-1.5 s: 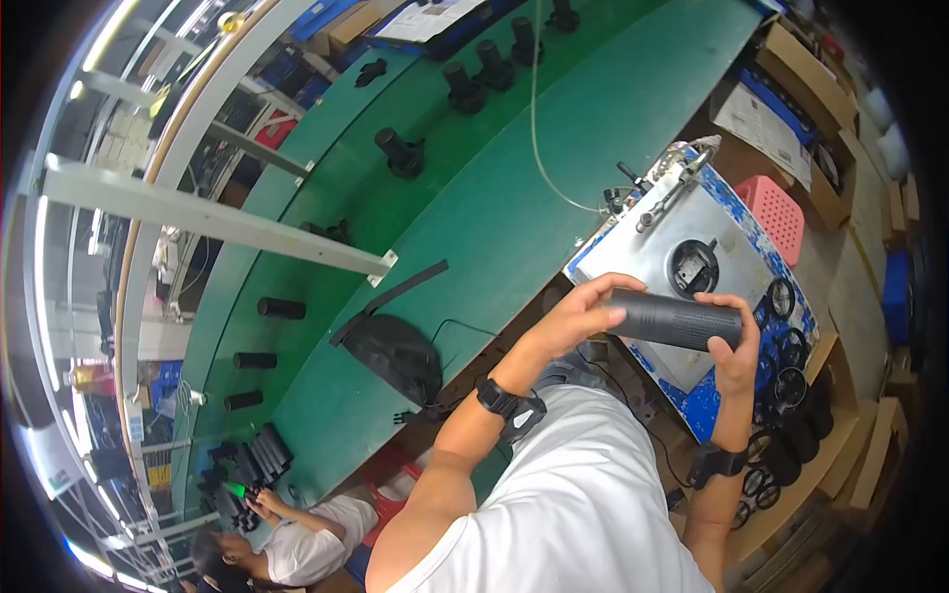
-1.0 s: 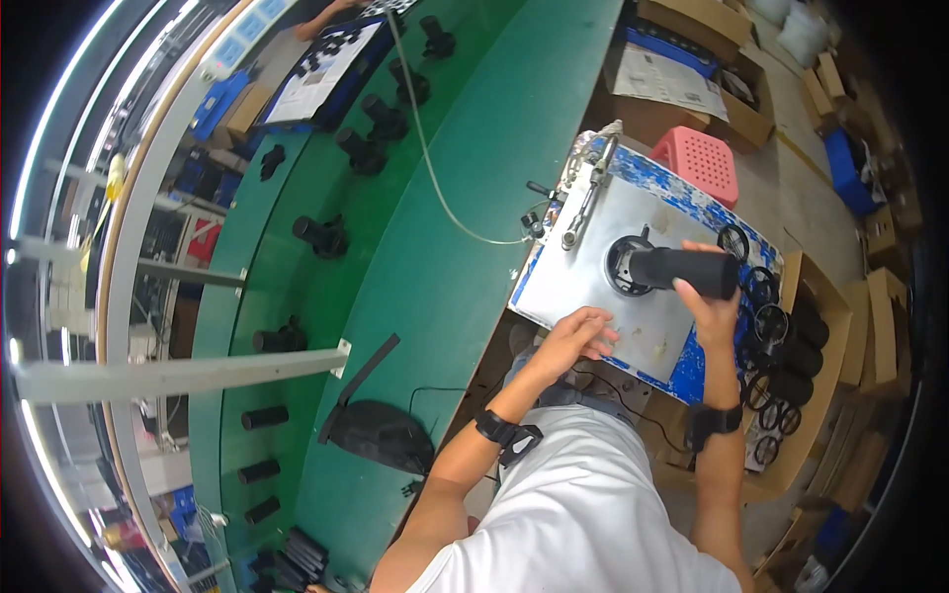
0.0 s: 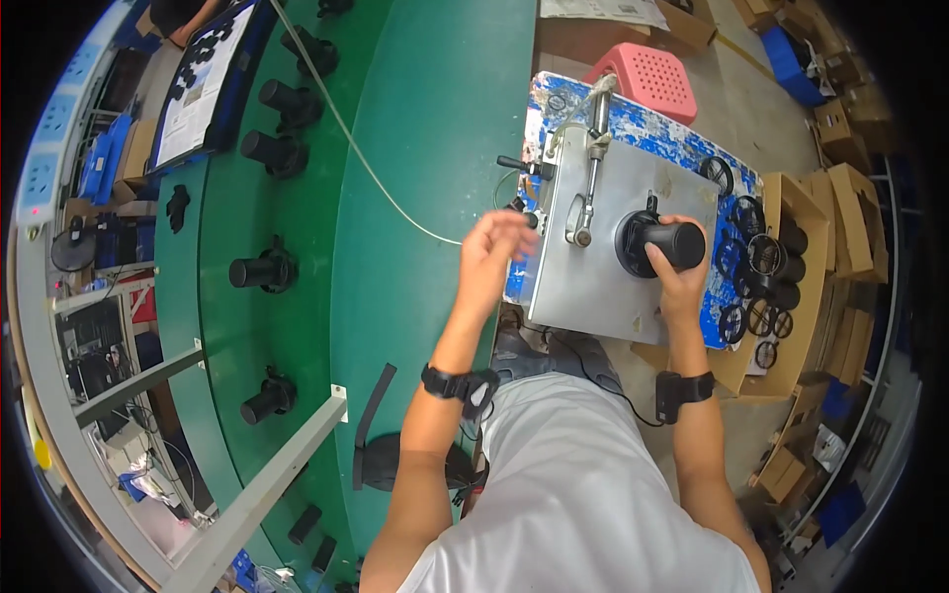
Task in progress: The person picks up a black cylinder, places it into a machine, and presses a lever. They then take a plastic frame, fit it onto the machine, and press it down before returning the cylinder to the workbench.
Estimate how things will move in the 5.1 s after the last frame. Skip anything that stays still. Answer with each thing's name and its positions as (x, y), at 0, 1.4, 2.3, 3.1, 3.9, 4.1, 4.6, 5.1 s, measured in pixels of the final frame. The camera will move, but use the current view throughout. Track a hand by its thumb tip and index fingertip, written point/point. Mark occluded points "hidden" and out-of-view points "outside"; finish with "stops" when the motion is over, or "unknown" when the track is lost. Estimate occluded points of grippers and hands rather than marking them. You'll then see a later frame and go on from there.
black cylinder: (672, 245) (560, 316) (257, 320) (255, 275) stops
black plastic ring frame: (642, 243) (552, 319) hidden (279, 271) stops
left hand: (515, 229)/(524, 221) (575, 341)/(551, 265) (282, 291)/(256, 315) (407, 308)/(379, 301) (455, 345)/(423, 338) unknown
right hand: (651, 251)/(674, 221) (549, 354)/(544, 266) (621, 295)/(620, 263) (616, 337)/(605, 310) (573, 372)/(573, 369) (575, 386)/(576, 383) (573, 384)/(573, 382) (578, 370)/(576, 367)

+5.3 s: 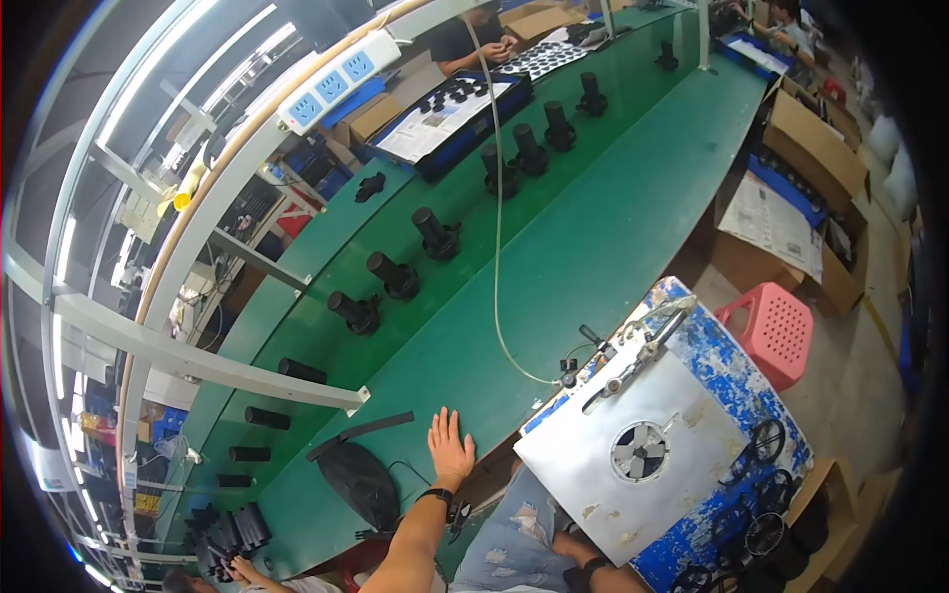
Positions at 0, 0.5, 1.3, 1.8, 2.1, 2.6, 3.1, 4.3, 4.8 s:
black plastic ring frame: hidden hidden hidden hidden hidden hidden hidden (703, 534) (584, 542)
left hand: (469, 438)/(454, 414) (473, 435)/(458, 409) (475, 439)/(459, 413) (476, 434)/(467, 411) (499, 505)/(508, 498) (443, 527)/(439, 526) (484, 442)/(487, 442) (543, 528)/(552, 525) (593, 525)/(596, 522)
right hand: (551, 540)/(551, 537) (578, 545)/(579, 537) (569, 558)/(584, 554) (518, 550)/(524, 545) outside/(481, 589) (617, 579)/(614, 585) outside (674, 536)/(682, 539) (615, 555)/(641, 546)

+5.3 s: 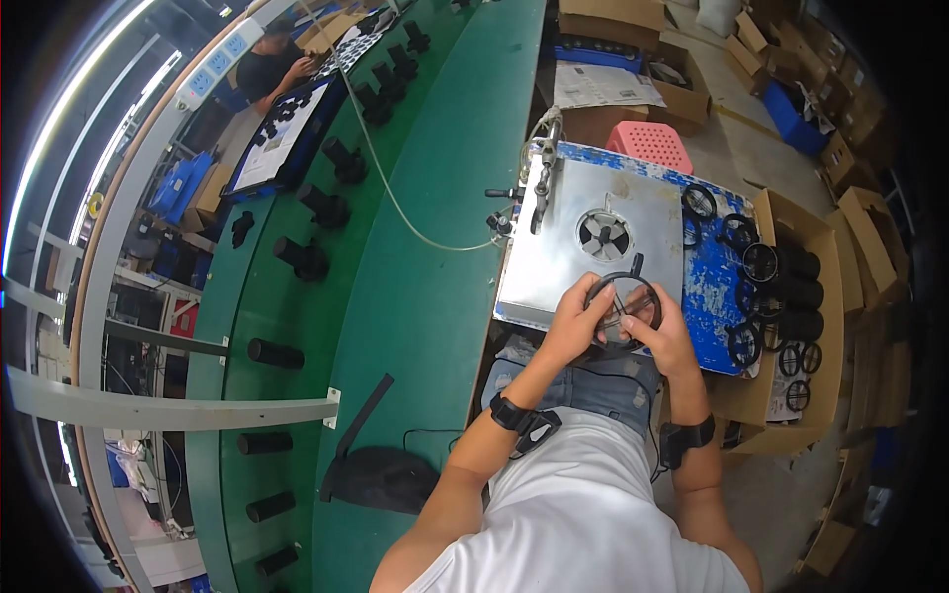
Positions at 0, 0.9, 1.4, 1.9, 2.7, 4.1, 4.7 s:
black plastic ring frame: (623, 310) (614, 231) (611, 230) (604, 230) (605, 231) (605, 231) (619, 227)
left hand: (613, 292)/(611, 297) (595, 228)/(592, 202) (600, 231)/(591, 202) (609, 257)/(584, 207) (612, 258)/(587, 208) (607, 267)/(601, 245) (629, 266)/(620, 246)
right hand: (627, 320)/(632, 302) (618, 235)/(619, 204) (622, 233)/(626, 203) (621, 242)/(628, 237) (623, 244)/(626, 224) (617, 235)/(628, 222) (632, 224)/(650, 206)

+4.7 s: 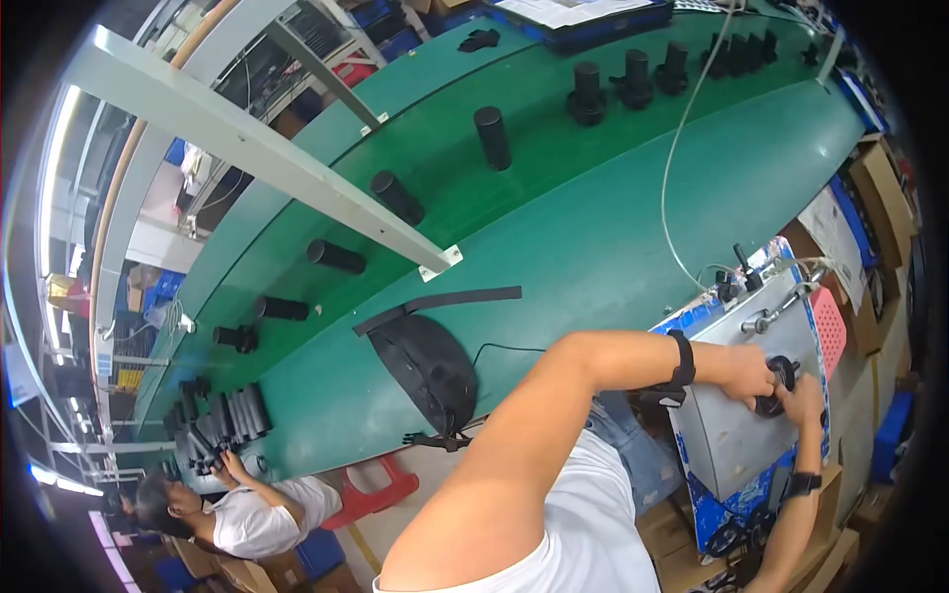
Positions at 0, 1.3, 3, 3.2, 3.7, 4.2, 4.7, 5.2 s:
black cylinder: (492, 136) (512, 155) (810, 401) (815, 392) (797, 384) (799, 381) (799, 388) (793, 390)
left hand: (750, 415)/(759, 395) (515, 148)/(500, 124) (662, 430)/(671, 445) (664, 434)/(673, 447) (664, 426)/(673, 439) (660, 430)/(668, 441) (689, 428)/(700, 430) (749, 287)/(753, 290)
right hand: (778, 388)/(798, 392) (808, 461)/(848, 428) (805, 402)/(827, 381) (806, 394)/(827, 374) (784, 371)/(802, 370) (783, 379)/(799, 365) (780, 385)/(796, 369) (778, 373)/(794, 369)

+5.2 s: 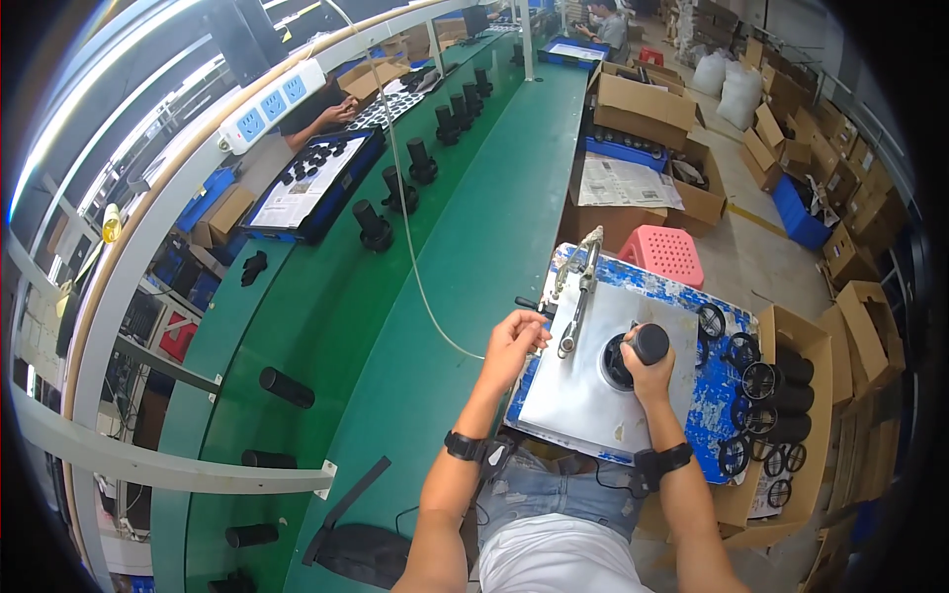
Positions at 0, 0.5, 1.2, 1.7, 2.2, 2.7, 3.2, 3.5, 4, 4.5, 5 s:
black cylinder: (642, 348) (641, 347) (788, 340) (378, 342) (333, 318) (322, 318) (351, 310) stops
black plastic ring frame: (624, 362) (624, 362) (738, 335) (411, 351) (348, 330) (338, 330) (365, 324) stops
black plastic ring frame: hidden hidden hidden hidden hidden hidden (739, 442) (736, 453) (639, 428) (667, 405) (617, 436)
left hand: (539, 325)/(545, 322) (528, 291)/(525, 289) (507, 297)/(503, 276) (426, 318)/(388, 299) (357, 303)/(326, 304) (354, 319)/(321, 313) (469, 405)/(459, 389) (488, 420)/(487, 410) (617, 408)/(621, 411) (622, 403)/(625, 389) (589, 428)/(607, 438)
right hand: (623, 348)/(635, 331) (623, 352)/(632, 333) (744, 349)/(763, 295) (684, 405)/(689, 378) (716, 445)/(734, 425) (730, 437)/(742, 426) (724, 436)/(731, 424) (737, 438)/(746, 423) (687, 439)/(684, 398) (666, 415)/(674, 404) (634, 451)/(630, 446)

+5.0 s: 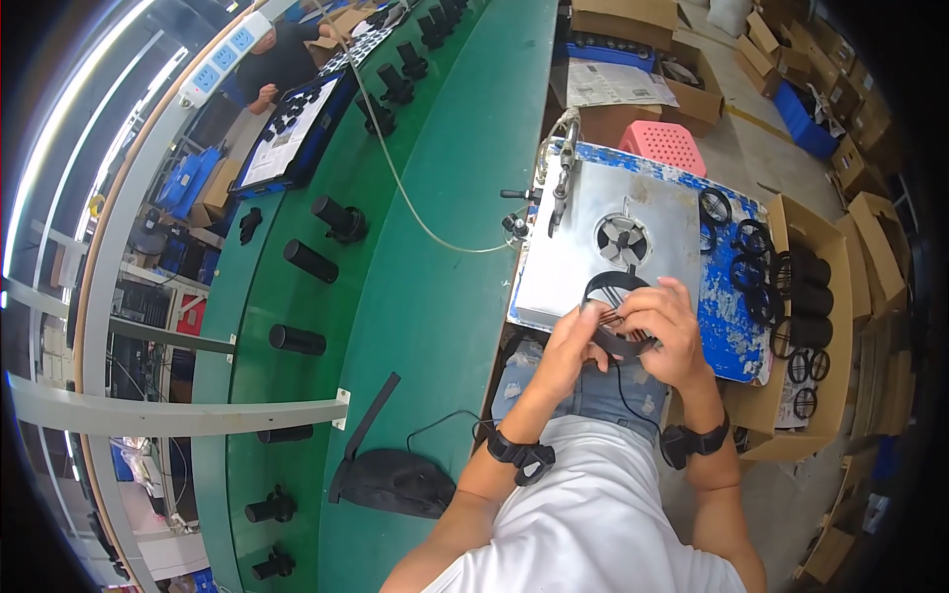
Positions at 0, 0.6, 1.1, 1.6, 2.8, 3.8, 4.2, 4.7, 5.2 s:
black plastic ring frame: (618, 313) (627, 315) (624, 302) (632, 286) (625, 237) (622, 238) stops
left hand: (586, 305)/(610, 318) (598, 300)/(604, 311) (623, 305)/(609, 282) (625, 287)/(618, 261) (610, 231)/(604, 207) (613, 243)/(608, 236) (610, 239)/(618, 211) (540, 197)/(540, 191) (492, 154)/(492, 159)
right hand: (641, 332)/(633, 322) (630, 324)/(634, 285) (632, 301)/(638, 273) (631, 293)/(638, 257) (642, 233)/(634, 205) (640, 234)/(638, 205) (617, 274)/(645, 213) (613, 267)/(648, 214) (612, 262)/(638, 212)

